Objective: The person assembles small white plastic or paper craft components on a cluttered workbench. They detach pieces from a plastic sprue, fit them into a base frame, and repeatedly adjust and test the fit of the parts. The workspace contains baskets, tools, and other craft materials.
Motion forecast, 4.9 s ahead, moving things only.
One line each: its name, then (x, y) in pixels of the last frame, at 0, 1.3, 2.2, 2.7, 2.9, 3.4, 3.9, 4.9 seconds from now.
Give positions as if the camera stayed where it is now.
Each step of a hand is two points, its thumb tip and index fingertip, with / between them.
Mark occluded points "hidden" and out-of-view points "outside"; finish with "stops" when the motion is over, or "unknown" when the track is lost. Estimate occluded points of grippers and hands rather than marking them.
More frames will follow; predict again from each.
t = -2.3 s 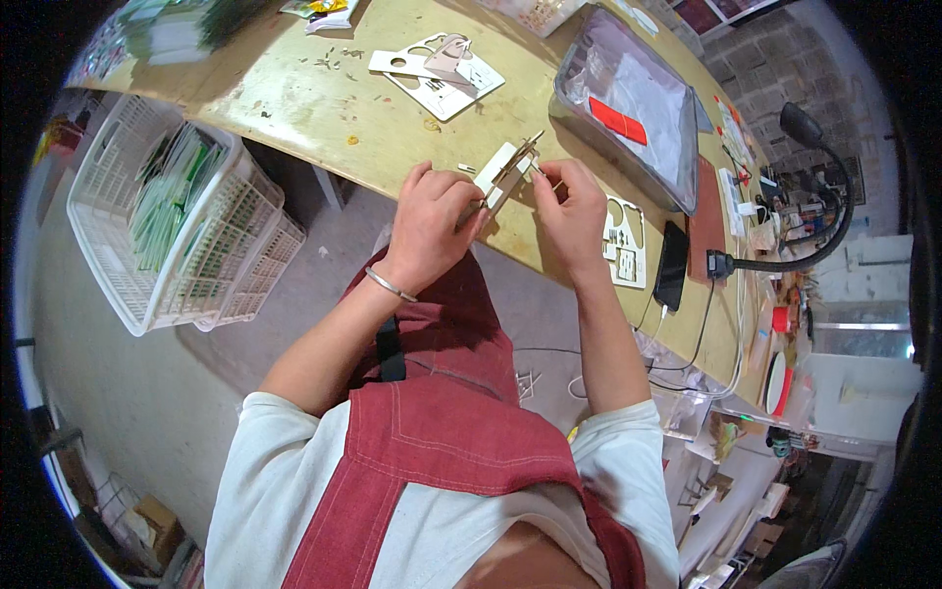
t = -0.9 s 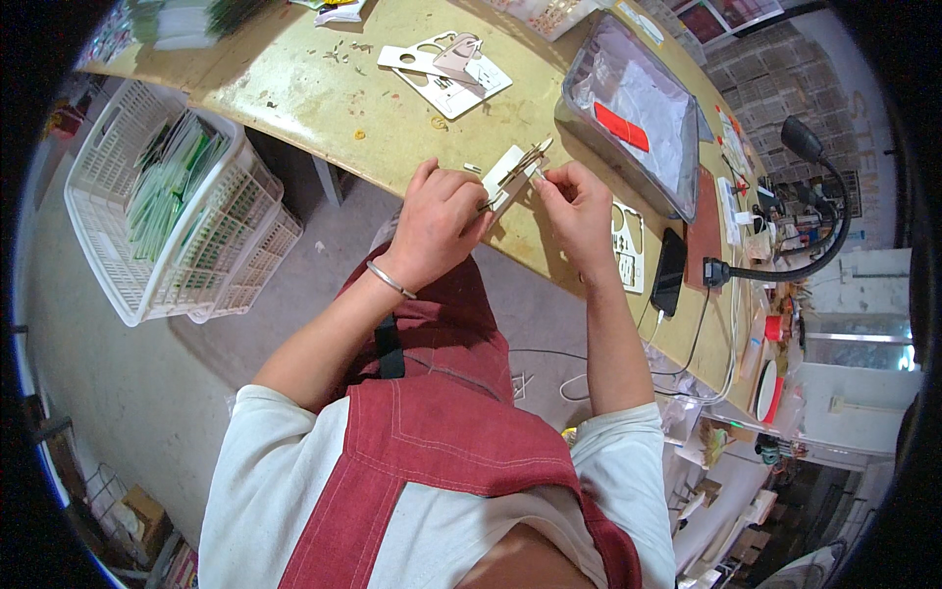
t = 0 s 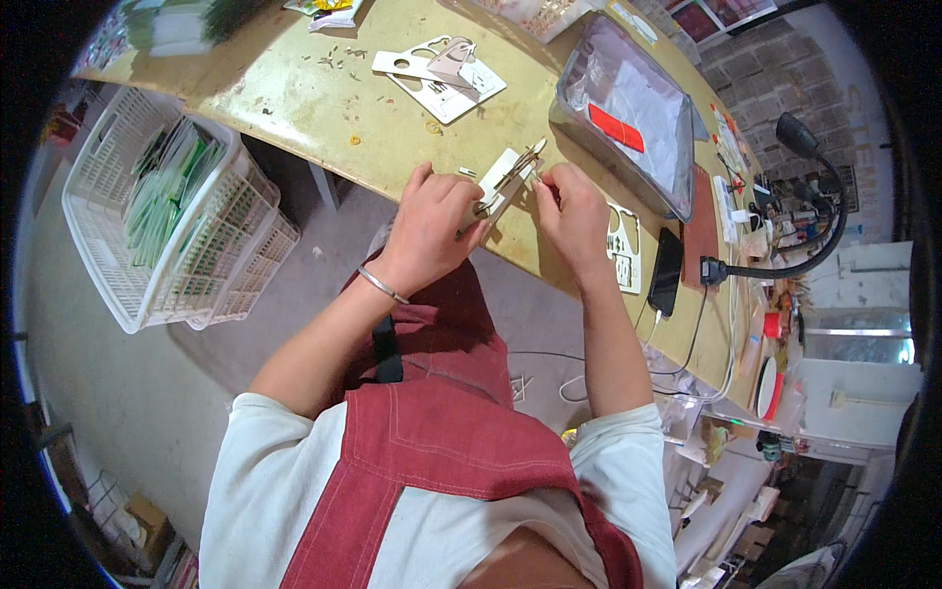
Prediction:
wooden craft model with long base and upright plates: (506, 180) (505, 179) (504, 183) (485, 175) (482, 176) (474, 177) (475, 175) (485, 176)
small white slotted craft piece: (534, 178) (534, 177) (537, 178) (518, 169) (513, 169) (511, 167) (508, 167) (514, 174)
left hand: (482, 225)/(478, 197) (483, 220)/(477, 205) (480, 211)/(473, 204) (453, 190)/(448, 185) (446, 189)/(441, 183) (432, 192)/(431, 181) (445, 188)/(442, 176) (456, 196)/(459, 184)
right hand: (536, 183)/(547, 184) (537, 183)/(547, 185) (533, 184)/(543, 182) (505, 194)/(525, 173) (490, 197)/(510, 179) (486, 197)/(507, 185) (485, 197)/(505, 186) (491, 203)/(509, 191)

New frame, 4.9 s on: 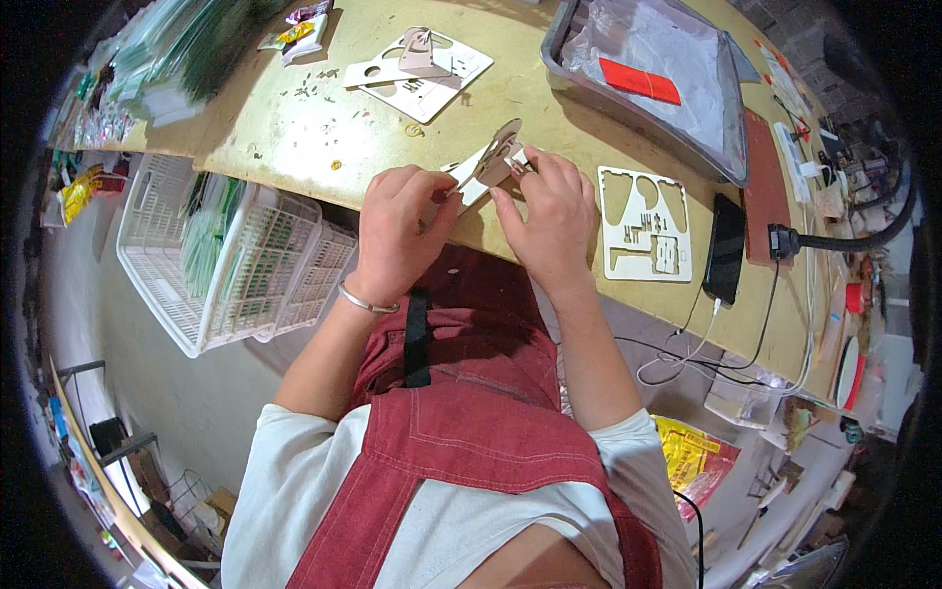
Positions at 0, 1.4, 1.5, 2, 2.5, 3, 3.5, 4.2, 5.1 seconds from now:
small white slotted craft piece: (520, 159) (532, 162) (534, 162) (530, 161) (533, 159) (522, 155) (520, 155) (521, 156) (534, 191)
left hand: (450, 198)/(447, 186) (458, 204)/(463, 175) (459, 203)/(463, 176) (459, 204)/(461, 176) (464, 206)/(462, 179) (452, 189)/(451, 164) (487, 129)/(503, 117) (503, 127)/(504, 128) (503, 127)/(505, 128)
right hand: (499, 196)/(517, 179) (512, 200)/(532, 177) (514, 200)/(532, 178) (515, 199)/(533, 172) (523, 187)/(543, 157) (512, 170)/(531, 140) (510, 168)/(527, 140) (510, 166)/(527, 140) (528, 196)/(546, 167)

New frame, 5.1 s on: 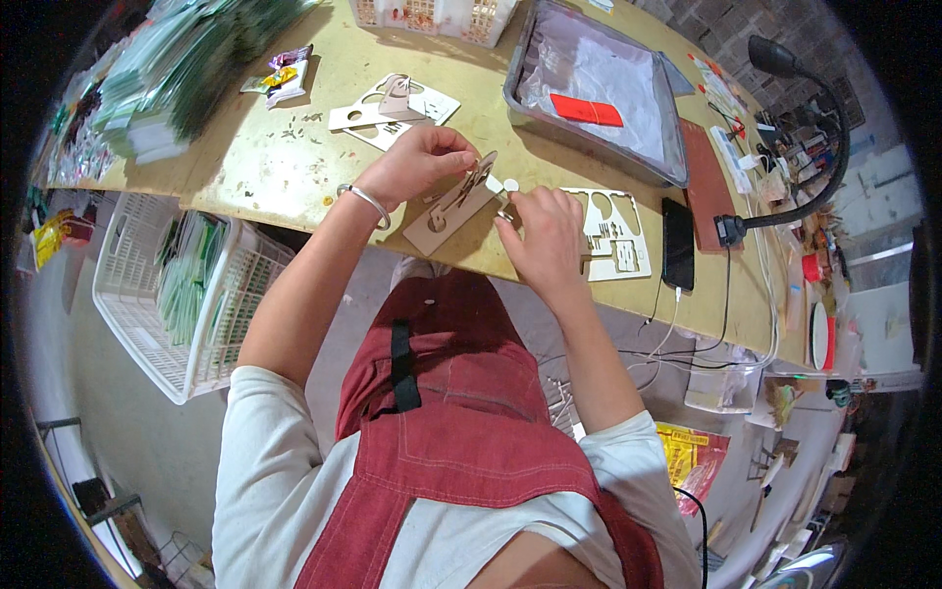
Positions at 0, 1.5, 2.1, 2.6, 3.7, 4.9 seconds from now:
left hand: (474, 161)/(475, 163) (460, 153)/(465, 159) (457, 157)/(463, 159) (455, 158)/(462, 159) (459, 172)/(474, 160) (466, 166)/(480, 153)
right hand: (500, 220)/(513, 193) (476, 169)/(488, 142) (500, 145)/(489, 149) (490, 152)/(481, 157) (480, 152)/(479, 160) (479, 148)/(474, 156)

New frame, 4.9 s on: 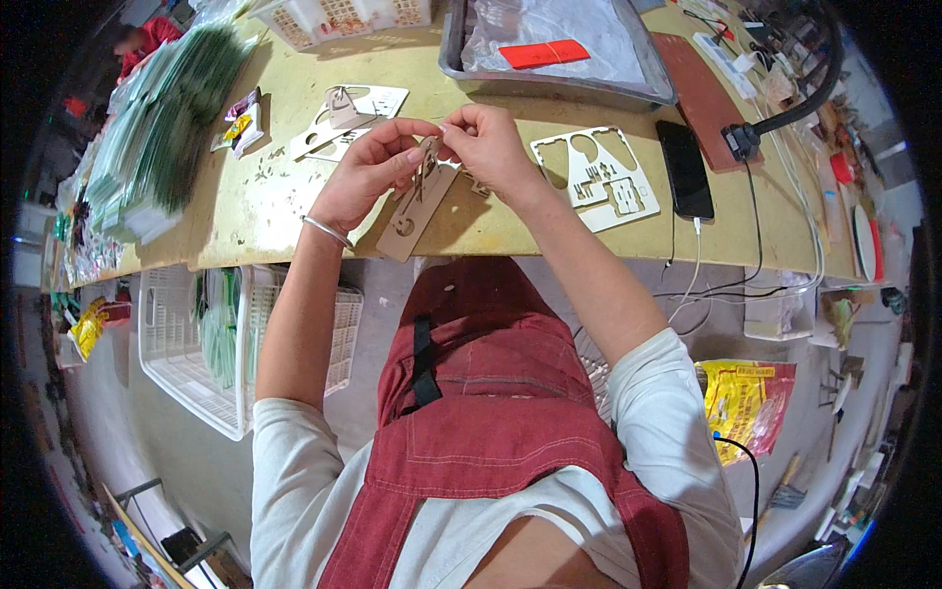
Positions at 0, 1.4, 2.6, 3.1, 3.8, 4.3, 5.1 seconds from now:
wooden craft model with long base and upright plates: (418, 196) (416, 201) (416, 202) (418, 206) (423, 209) (426, 212) (436, 206)
small white slotted craft piece: (480, 188) (456, 184) hidden (448, 175) (442, 173) (447, 172) (456, 169)
left hand: (421, 152)/(435, 134) (413, 159)/(425, 141) (418, 175)/(424, 149) (423, 176)/(425, 149) (424, 178)/(428, 151) (434, 179)/(438, 152) (392, 166)/(406, 149)
right hand: (439, 128)/(437, 137) (470, 190)/(474, 187) (452, 186)/(455, 177) (451, 178)/(447, 175) (447, 176)/(440, 165) (452, 173)/(444, 161) (464, 169)/(459, 158)

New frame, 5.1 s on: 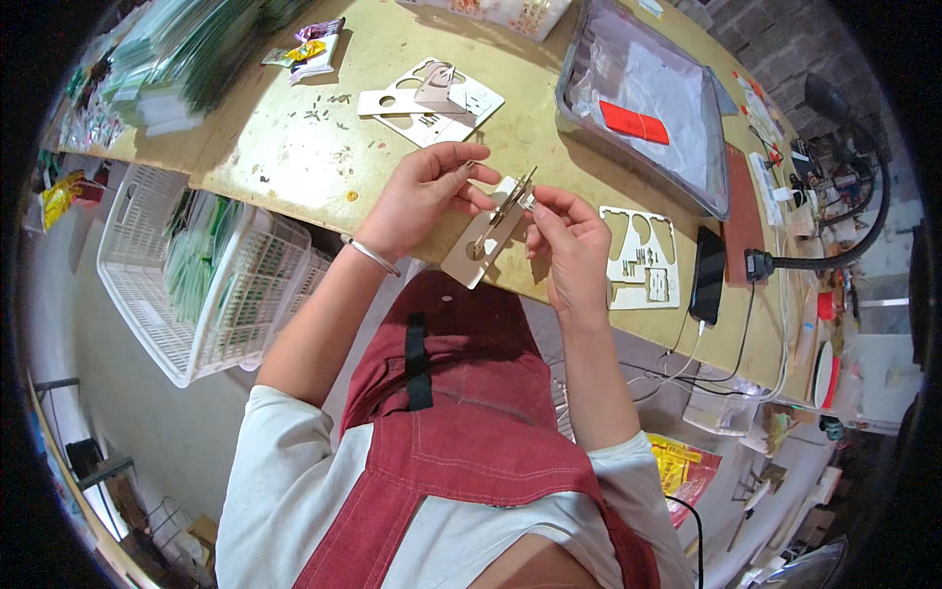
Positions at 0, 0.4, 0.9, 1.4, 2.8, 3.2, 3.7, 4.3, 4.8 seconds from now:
left hand: (468, 171)/(486, 159) (492, 175)/(499, 169) (497, 179)/(508, 171) (500, 176)/(500, 171) (496, 174)/(498, 172) (494, 176)/(495, 173) (495, 178)/(497, 175) (488, 194)/(499, 182) (476, 265)/(466, 222)
right hand: (536, 205)/(533, 191) (537, 204)/(532, 190) (533, 203)/(529, 188) (531, 202)/(528, 187) (526, 203)/(522, 189) (523, 200)/(523, 186) (515, 200)/(517, 183) (513, 200)/(514, 180) (527, 219)/(538, 196)

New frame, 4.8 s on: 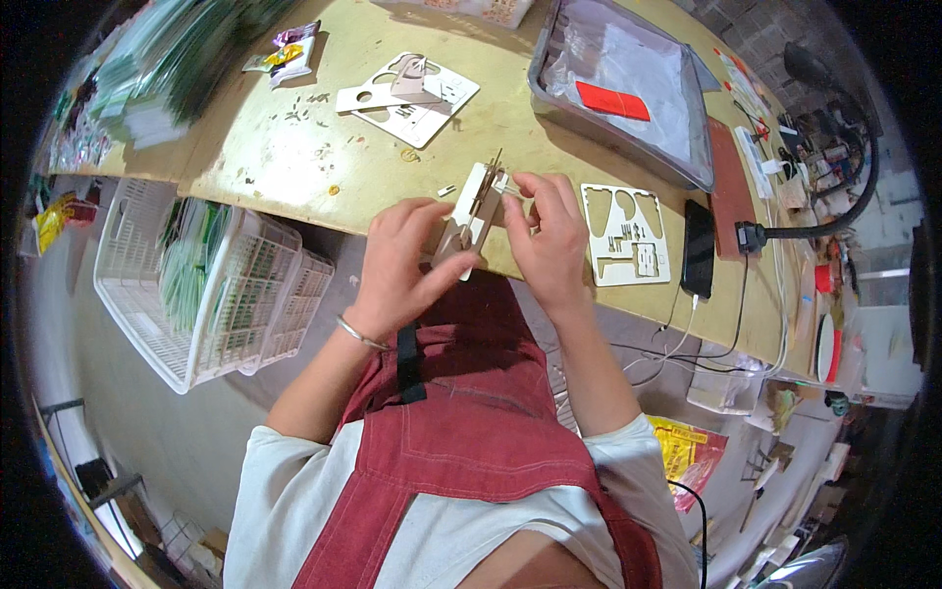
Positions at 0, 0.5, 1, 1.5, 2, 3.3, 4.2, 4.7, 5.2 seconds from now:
wooden craft model with long base and upright plates: (474, 211) (484, 202) (483, 198) (484, 194) (485, 194) (485, 207) (471, 209) (477, 210) (495, 420)
left hand: (459, 250)/(447, 208) (473, 241)/(464, 224) (469, 236)/(461, 222) (470, 238)/(467, 223) (470, 240)/(468, 222) (457, 245)/(465, 201) (451, 244)/(448, 192) (451, 234)/(452, 182) unknown
right hand: (508, 201)/(516, 178) (515, 196)/(517, 187) (514, 193)/(516, 185) (513, 194)/(518, 189) (514, 194)/(518, 188) (783, 485)/(785, 494) outside outside unknown

